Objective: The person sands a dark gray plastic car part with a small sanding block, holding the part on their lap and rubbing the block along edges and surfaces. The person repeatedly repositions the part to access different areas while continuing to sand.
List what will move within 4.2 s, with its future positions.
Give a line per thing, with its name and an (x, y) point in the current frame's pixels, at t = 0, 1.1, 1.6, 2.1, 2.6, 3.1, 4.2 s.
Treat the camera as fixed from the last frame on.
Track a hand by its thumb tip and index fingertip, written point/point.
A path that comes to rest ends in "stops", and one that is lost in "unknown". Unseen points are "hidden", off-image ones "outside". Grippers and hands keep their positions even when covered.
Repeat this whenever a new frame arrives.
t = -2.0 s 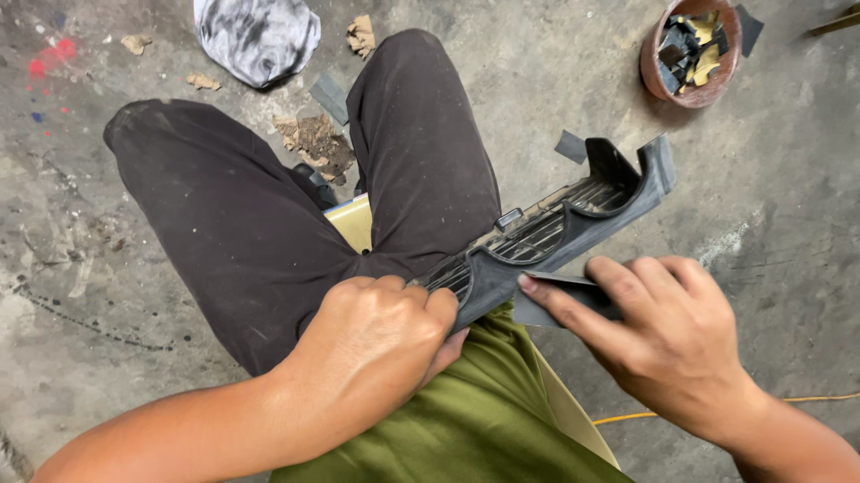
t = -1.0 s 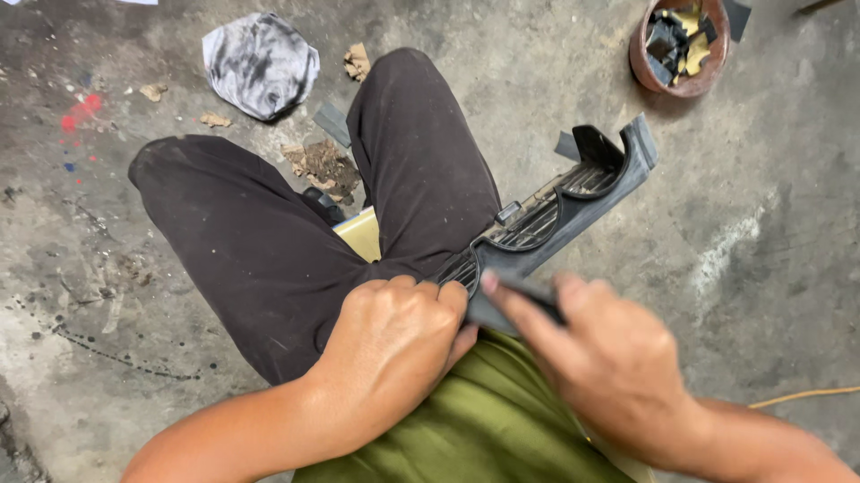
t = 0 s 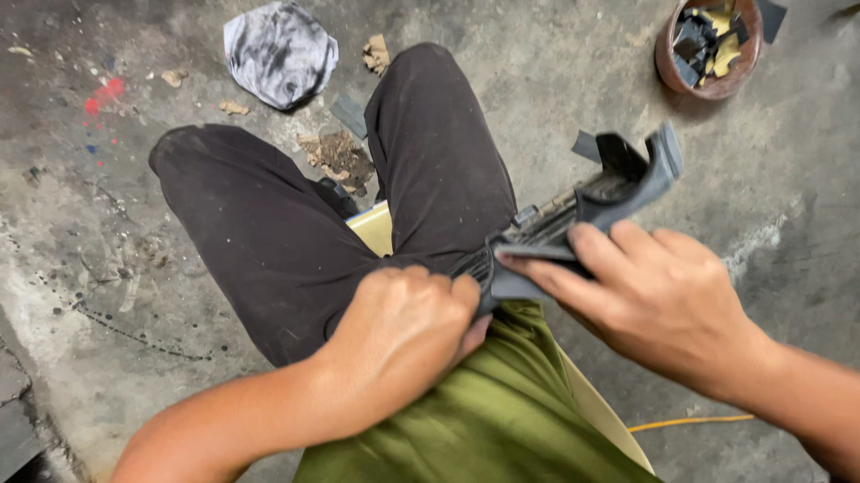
dark gray plastic car part: (503, 275) (498, 258) (495, 259) (499, 253) (497, 254) (498, 257) (495, 250)
folded sandpaper sanding block: (535, 268) (508, 320) (543, 279) (556, 273) (547, 277) (533, 263) (519, 261)
left hand: (479, 326)/(441, 313) (464, 331)/(433, 310) (468, 325)/(434, 310) (471, 318)/(431, 311) (475, 319)/(433, 309) (474, 318)/(434, 311) (457, 307)/(445, 305)
right hand: (567, 290)/(514, 258) (520, 339)/(483, 300) (544, 321)/(511, 264) (551, 316)/(534, 255) (570, 309)/(527, 252) (559, 284)/(552, 256) (537, 256)/(517, 237)

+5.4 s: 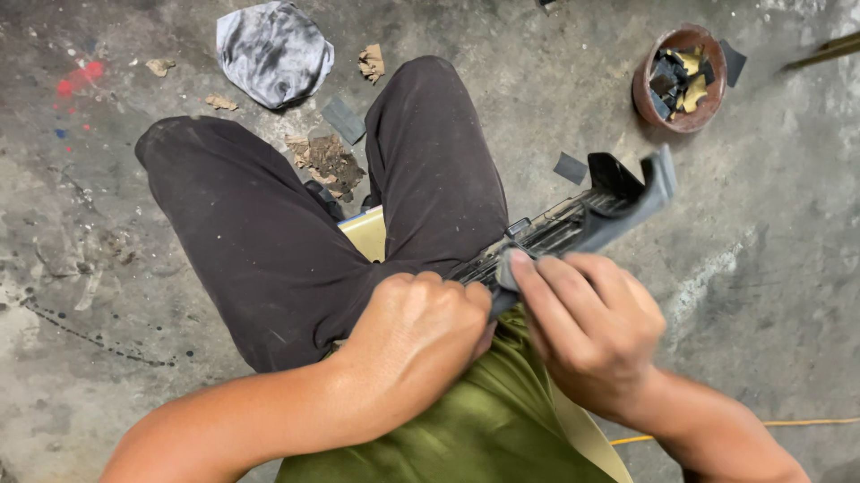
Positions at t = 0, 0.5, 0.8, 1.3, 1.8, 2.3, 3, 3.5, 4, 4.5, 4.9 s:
dark gray plastic car part: (492, 268) (487, 281) (483, 286) (495, 252) (470, 267) (468, 270) (469, 284) (463, 274) (460, 279) (478, 259) (468, 281)
folded sandpaper sanding block: (511, 271) (511, 267) (514, 274) (647, 284) (528, 162) (469, 234) (445, 256) (447, 244) (440, 254) (514, 237) (466, 241)
left hand: (482, 319)/(449, 316) (481, 331)/(444, 324) (474, 338)/(443, 324) (425, 284)/(385, 248) (436, 293)/(408, 263) (439, 295)/(419, 266) (436, 284)/(417, 256) (443, 283)/(425, 247) (446, 286)/(431, 253) (425, 297)/(409, 263) (436, 309)/(420, 276)
right hand: (534, 291)/(520, 256) (517, 292)/(519, 270) (514, 291)/(518, 273) (627, 282)/(616, 255) (508, 229)/(481, 208) (499, 254)/(489, 239) (468, 254)/(455, 242) (469, 234)/(454, 228) (462, 250)/(456, 230) (535, 225)/(511, 216) (448, 234)/(435, 219)

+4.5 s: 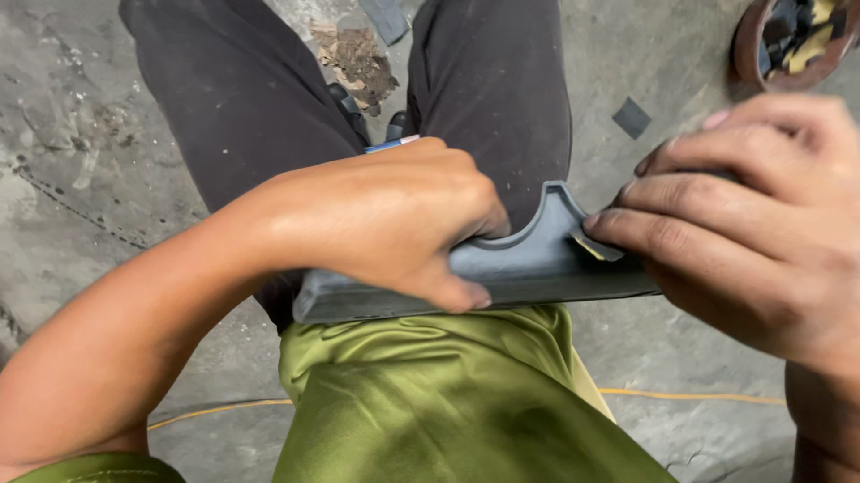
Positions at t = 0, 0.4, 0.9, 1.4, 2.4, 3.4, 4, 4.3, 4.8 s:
dark gray plastic car part: (544, 262) (524, 285) (545, 281) (504, 298) (552, 292) (501, 264) (481, 301) (492, 273) (476, 255)
folded sandpaper sanding block: (602, 247) (551, 260) (622, 236) (633, 198) (727, 315) (617, 226) (527, 216) (547, 241) (672, 302)
left hand: (469, 297)/(453, 245) (480, 315)/(464, 266) (470, 337)/(454, 286) (472, 335)/(457, 286) (490, 357)/(446, 314) (467, 277)/(408, 222) (496, 292)/(438, 246) (500, 308)/(452, 263) (445, 270)/(379, 229)
right hand: (634, 236)/(607, 219) (528, 245)/(514, 221) (638, 231)/(638, 211) (581, 280)/(577, 262) (696, 304)/(805, 251) (635, 273)/(630, 250) (554, 267)/(557, 246) (565, 299)/(571, 273) (656, 340)/(677, 312)

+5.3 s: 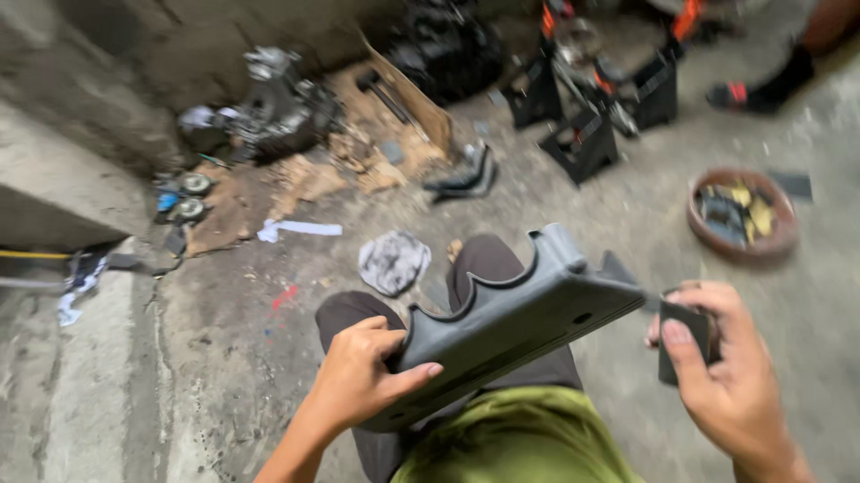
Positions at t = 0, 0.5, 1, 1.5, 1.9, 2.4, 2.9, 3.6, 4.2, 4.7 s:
dark gray plastic car part: (477, 335) (472, 269) (433, 295) (461, 338) (482, 340) (487, 341) (476, 332) (476, 314) (458, 308) (470, 313)
folded sandpaper sanding block: (685, 342) (659, 320) (573, 332) (532, 315) (541, 328) (524, 297) (548, 324) (530, 324) (495, 325) (503, 362)
left hand: (432, 371)/(387, 361) (466, 322)/(423, 350) (437, 339)/(403, 363) (469, 369)/(442, 356) (483, 377)/(456, 359) (486, 381)/(458, 378) (477, 368)/(450, 356) (476, 365)/(479, 314) (470, 353)/(459, 340) (479, 390)/(474, 327)
right hand: (668, 330)/(676, 301) (644, 299)/(644, 281) (558, 326)/(558, 302) (528, 334)/(517, 303) (532, 313)/(534, 290) (522, 307)/(526, 276) (539, 303)/(554, 262) (538, 318)/(521, 288) (507, 317)/(500, 301) (534, 367)/(532, 357)

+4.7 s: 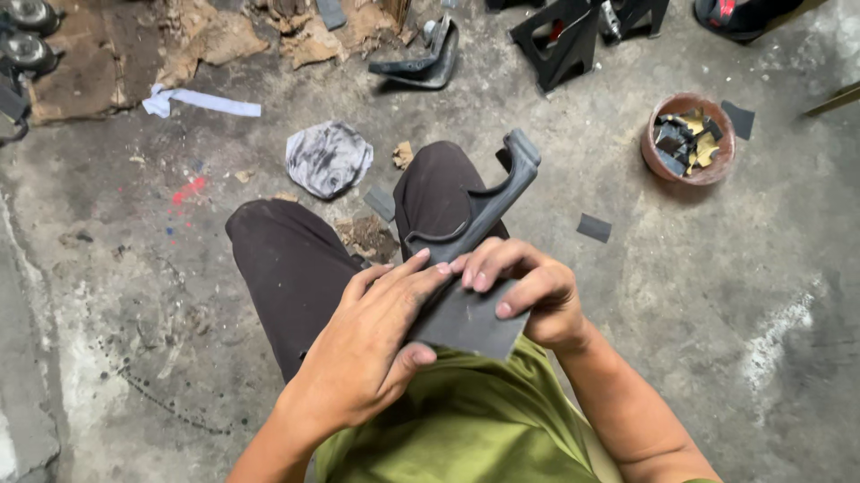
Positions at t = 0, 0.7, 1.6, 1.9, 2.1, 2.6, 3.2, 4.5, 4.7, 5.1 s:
dark gray plastic car part: (437, 255) (423, 259) (435, 266) (427, 252) (423, 274) (434, 268) (437, 289) (437, 294) (433, 288) (433, 199)
folded sandpaper sanding block: (473, 319) (469, 315) (453, 345) (440, 327) (503, 293) (496, 220) (499, 213) (489, 285) (480, 292) (463, 240)
left hand: (441, 352)/(439, 273) (454, 380)/(445, 288) (462, 394)/(448, 311) (451, 363)/(439, 307) (451, 337)/(416, 261) (434, 316)/(398, 276) (468, 244)/(458, 242) (477, 219)/(470, 226) (462, 207)/(458, 216) (432, 204)/(428, 210)
right hand: (511, 328)/(509, 316) (486, 321)/(499, 290) (464, 333)/(497, 291) (463, 352)/(430, 302) (540, 259)/(515, 238) (491, 227)/(518, 190) (497, 213)/(510, 208) (492, 232)/(501, 232) (479, 229)/(486, 232) (456, 191)/(470, 196)

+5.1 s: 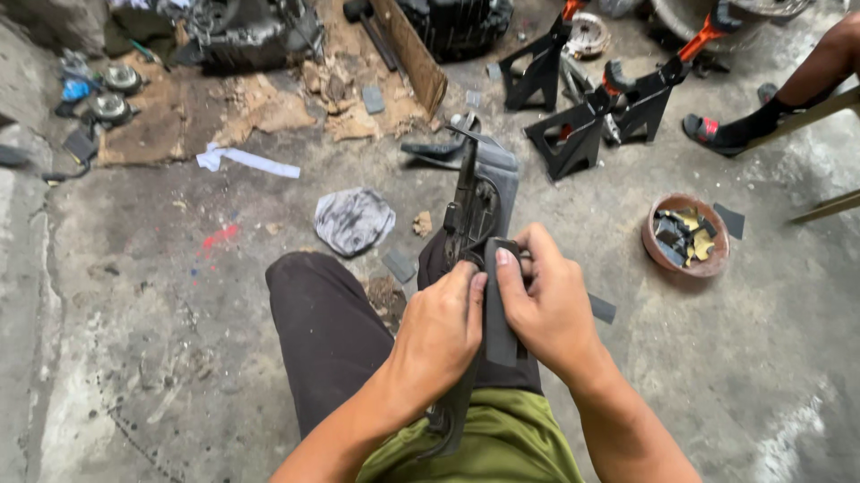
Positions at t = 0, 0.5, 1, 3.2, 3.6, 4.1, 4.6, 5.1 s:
dark gray plastic car part: (478, 268) (451, 289) (443, 286) hidden (380, 256) (425, 292) (423, 286) (415, 291)
folded sandpaper sanding block: (501, 306) (464, 295) (444, 302) hidden hidden (435, 359) (421, 372) (423, 387)
left hand: (479, 272)/(473, 277) (449, 299)/(443, 297) (453, 339)/(440, 310) unknown
right hand: (499, 263)/(509, 269) (468, 297)/(472, 285) (469, 325)/(451, 293) unknown

